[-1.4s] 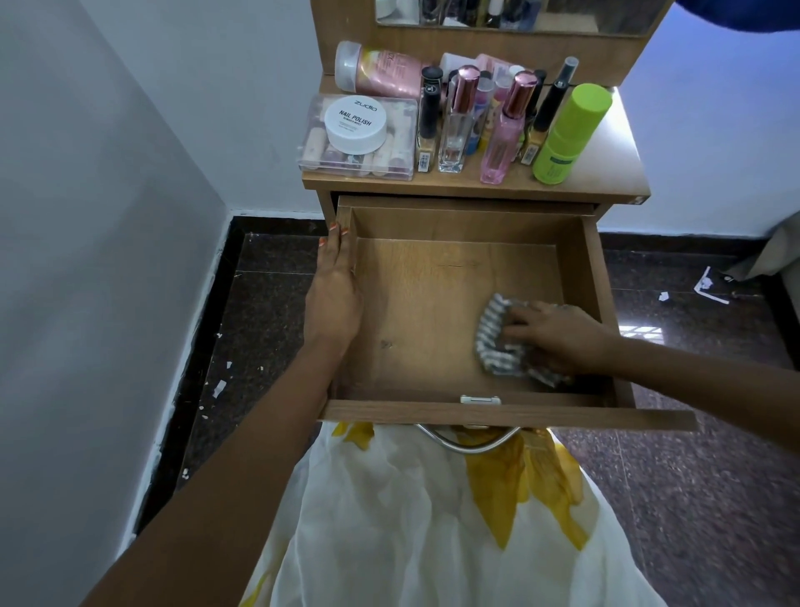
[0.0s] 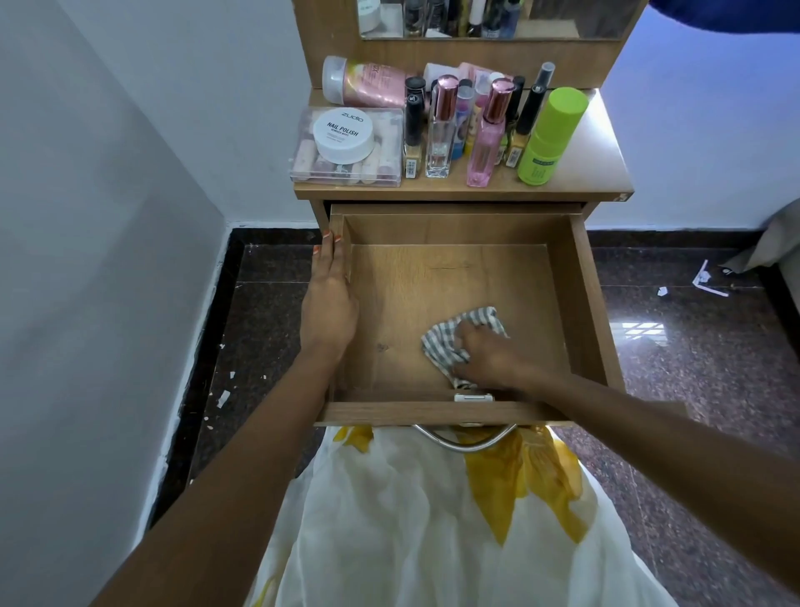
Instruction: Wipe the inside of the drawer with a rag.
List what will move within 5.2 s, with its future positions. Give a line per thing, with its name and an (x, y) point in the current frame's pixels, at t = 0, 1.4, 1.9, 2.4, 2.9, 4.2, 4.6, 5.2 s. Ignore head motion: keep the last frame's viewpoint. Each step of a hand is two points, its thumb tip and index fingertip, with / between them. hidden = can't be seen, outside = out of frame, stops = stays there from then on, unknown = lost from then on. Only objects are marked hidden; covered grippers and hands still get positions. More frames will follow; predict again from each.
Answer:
green and white checkered rag: (456, 342) (450, 261) (390, 262) (385, 331) (520, 317) (470, 331) (466, 340) (473, 335)
left hand: (333, 281)/(335, 231) (334, 278)/(337, 227) (334, 276)/(338, 227) (333, 282)/(336, 230) (334, 282)/(336, 230) (335, 276)/(332, 228) (423, 305)/(405, 298) (450, 310)/(426, 292)
right hand: (447, 361)/(455, 327) (428, 272)/(432, 243) (360, 278)/(362, 244) (367, 363)/(356, 320) (500, 315)/(497, 283) (463, 349)/(469, 318) (478, 321)/(513, 287) (487, 321)/(486, 312)

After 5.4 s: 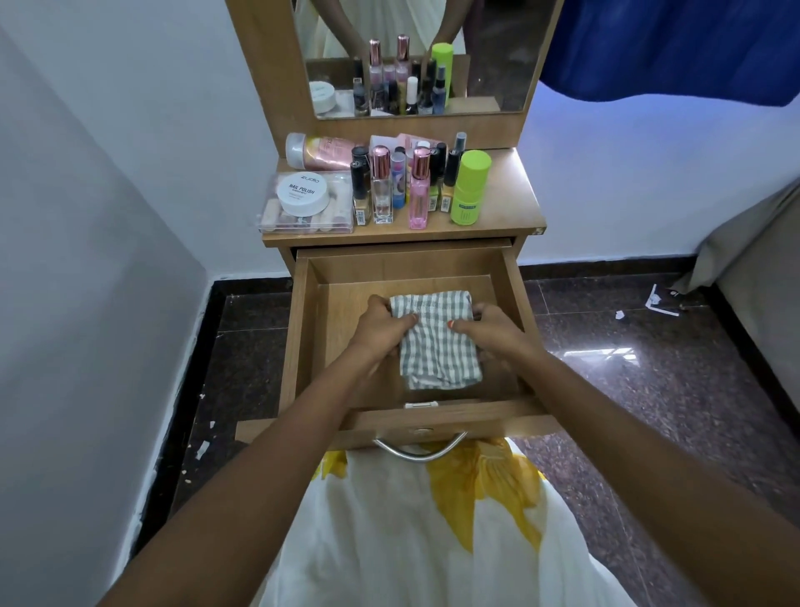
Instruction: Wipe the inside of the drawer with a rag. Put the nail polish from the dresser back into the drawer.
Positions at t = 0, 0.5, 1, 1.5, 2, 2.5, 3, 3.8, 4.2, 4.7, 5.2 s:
green and white checkered rag: (436, 338) (527, 266) (551, 152) (501, 166) stops
lime green bottle: (470, 188) (470, 188) (470, 188) (470, 188) (470, 188) (470, 188) (471, 186) (472, 191) (482, 232) (479, 288) (478, 284)
pink perfume bottle: (419, 189) (419, 189) (419, 189) (419, 189) (419, 189) (419, 189) (422, 186) (425, 189) (442, 223) (439, 282) (441, 280)
left hand: (417, 310)/(398, 305) (496, 248)/(494, 239) (524, 127)/(532, 113) (483, 138)/(473, 130) (469, 128)/(462, 119) (443, 122)/(448, 118) (425, 183)/(403, 149) (436, 201)/(420, 199) (455, 231)/(436, 231) (447, 294)/(433, 292) (445, 294)/(432, 288)
right hand: (451, 323)/(456, 315) (545, 241)/(566, 235) (570, 126)/(600, 137) (519, 153)/(531, 155) (528, 147)/(533, 150) (528, 168)/(508, 156) (456, 215)/(480, 185) (457, 205)/(474, 190) (467, 248)/(484, 227) (467, 299)/(483, 283) (472, 294)/(488, 279)

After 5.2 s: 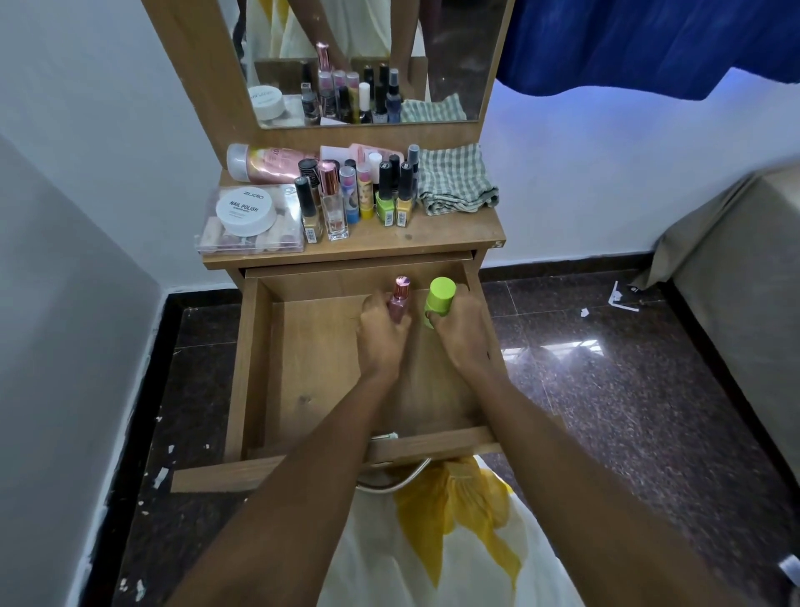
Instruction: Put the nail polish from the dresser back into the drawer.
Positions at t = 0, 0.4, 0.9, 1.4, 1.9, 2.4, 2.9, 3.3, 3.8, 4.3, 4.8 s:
lime green bottle: (439, 300) (438, 302) (443, 294) (449, 282) stops
pink perfume bottle: (399, 300) (402, 299) (411, 298) (426, 284) (431, 279) stops
clear perfume bottle with rose cap: (332, 202) (332, 202) (332, 202) (332, 202) (332, 202) (332, 202) (332, 202) (332, 202) (325, 195) (329, 197) (346, 215)
left hand: (405, 312)/(391, 306) (410, 312)/(397, 304) (403, 318)/(407, 307) (416, 307)/(419, 296) (420, 301)/(423, 293) (419, 298)/(421, 288) (339, 257)/(334, 246) (309, 223)/(285, 194) (314, 221)/(302, 197) (317, 217)/(304, 203) (327, 224)/(312, 204)
right hand: (433, 311)/(449, 295) (436, 319)/(444, 320) (425, 318)/(429, 315) (437, 308)/(438, 307) (442, 310)/(443, 302) (442, 309)/(441, 299) (380, 259)/(383, 252) (333, 216)/(357, 196) (320, 217)/(343, 204) (325, 216)/(342, 212) (336, 229)/(353, 230)

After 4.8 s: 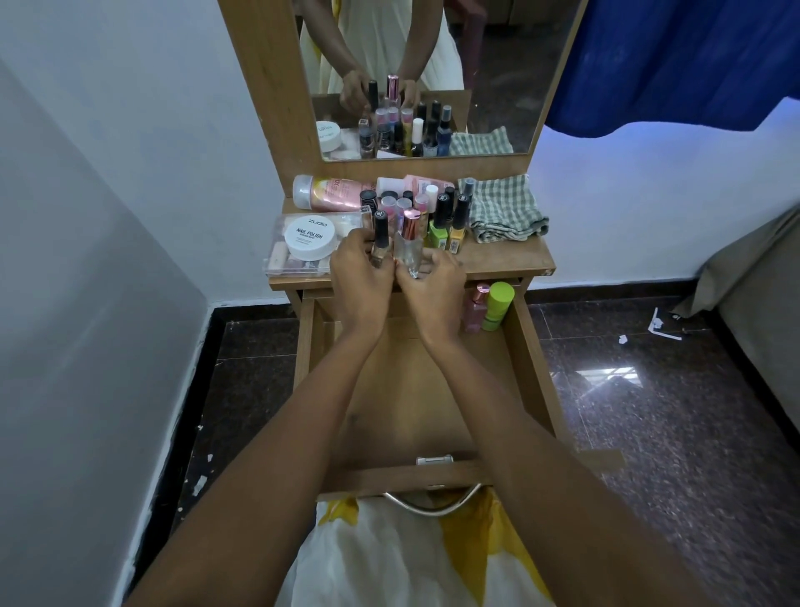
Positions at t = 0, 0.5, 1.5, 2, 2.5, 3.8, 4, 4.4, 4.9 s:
clear perfume bottle with rose cap: (410, 244) (444, 299) (457, 317) (458, 312) stops
beige nail polish with black cap: (380, 239) (406, 297) (420, 322) (433, 317) (441, 313) stops
green nail polish with black cap: (439, 225) (439, 225) (439, 225) (439, 225) (439, 225) (439, 225) (443, 228) (444, 232) (438, 272)
yellow nail polish with black cap: (458, 227) (458, 227) (458, 227) (458, 227) (458, 227) (458, 227) (456, 228) (458, 231) (455, 270)
left hand: (387, 250)/(373, 232) (417, 310)/(403, 296) (422, 333)/(414, 325) (423, 335)/(428, 325) (436, 331)/(437, 322) (433, 205)/(432, 180) (436, 198)/(445, 178) (445, 202)/(452, 189) (443, 238)/(449, 222)
right hand: (396, 256)/(410, 257) (429, 317)/(441, 316) (443, 330)/(458, 326) (455, 333)/(462, 335) (459, 332)/(467, 330) (470, 204)/(474, 180) (456, 207)/(453, 180) (466, 205)/(458, 194) (457, 249)/(452, 234)

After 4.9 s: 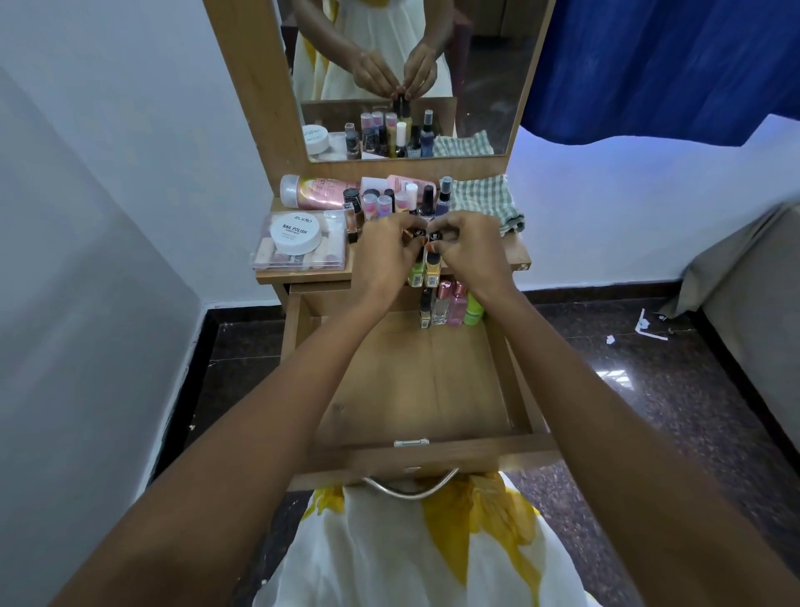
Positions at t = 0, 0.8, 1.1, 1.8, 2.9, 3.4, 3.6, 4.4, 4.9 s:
green nail polish with black cap: (416, 265) (392, 317) (395, 317) stops
yellow nail polish with black cap: (432, 264) (408, 313) stops
lip balm with blue base: (385, 222) (385, 222) (385, 222) (385, 222) (385, 222) (387, 228) (387, 226) (434, 278) (465, 317)
lip balm with yellow base: (401, 217) (401, 217) (401, 217) (401, 217) (401, 217) (400, 220) (401, 221) (457, 274) (484, 322)
left hand: (419, 233)/(426, 218) (379, 304)/(393, 285) (388, 304)/(398, 287) (393, 299)/(400, 283) (379, 198)/(381, 175) (378, 198)/(383, 183) (378, 199)/(385, 185) (437, 256)/(440, 238) (454, 312)/(469, 309)
right hand: (433, 243)/(428, 229) (416, 298)/(403, 290) (420, 296)/(409, 292) (418, 312)/(412, 303) (415, 207)/(404, 190) (407, 198)/(397, 182) (404, 197)/(398, 190) (461, 251)/(457, 237) (493, 309)/(487, 298)

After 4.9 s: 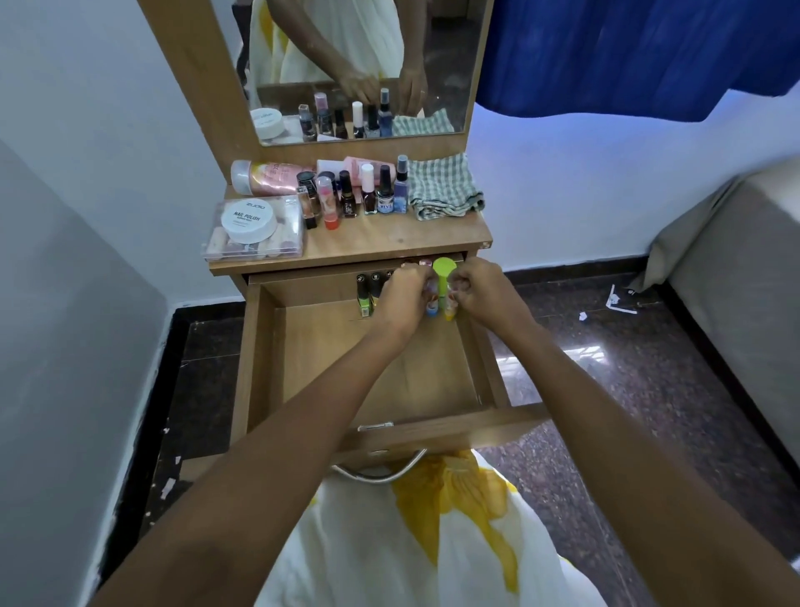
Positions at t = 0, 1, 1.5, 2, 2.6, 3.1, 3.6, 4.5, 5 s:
lip balm with red base: (328, 203) (328, 203) (328, 203) (328, 203) (328, 203) (330, 205) (342, 208) (418, 284) (423, 295)
slim brown and black lipstick: (308, 208) (308, 208) (308, 208) (308, 208) (311, 207) (313, 207) (320, 216) (397, 289) (409, 302)
left hand: (418, 293)/(433, 289) (432, 295)/(443, 279) (430, 296)/(439, 281) (421, 273)/(429, 257) (303, 184)/(312, 171) (298, 186)/(310, 177) (310, 199)/(318, 189) (388, 276)/(399, 273) (398, 299)/(411, 292)
right hand: (457, 288)/(451, 278) (457, 291)/(453, 285) (460, 292)/(455, 283) (449, 277)/(446, 267) (356, 202)/(352, 184) (334, 188)/(321, 176) (345, 191)/(339, 187) (425, 262)/(415, 253) (430, 285)/(424, 279)

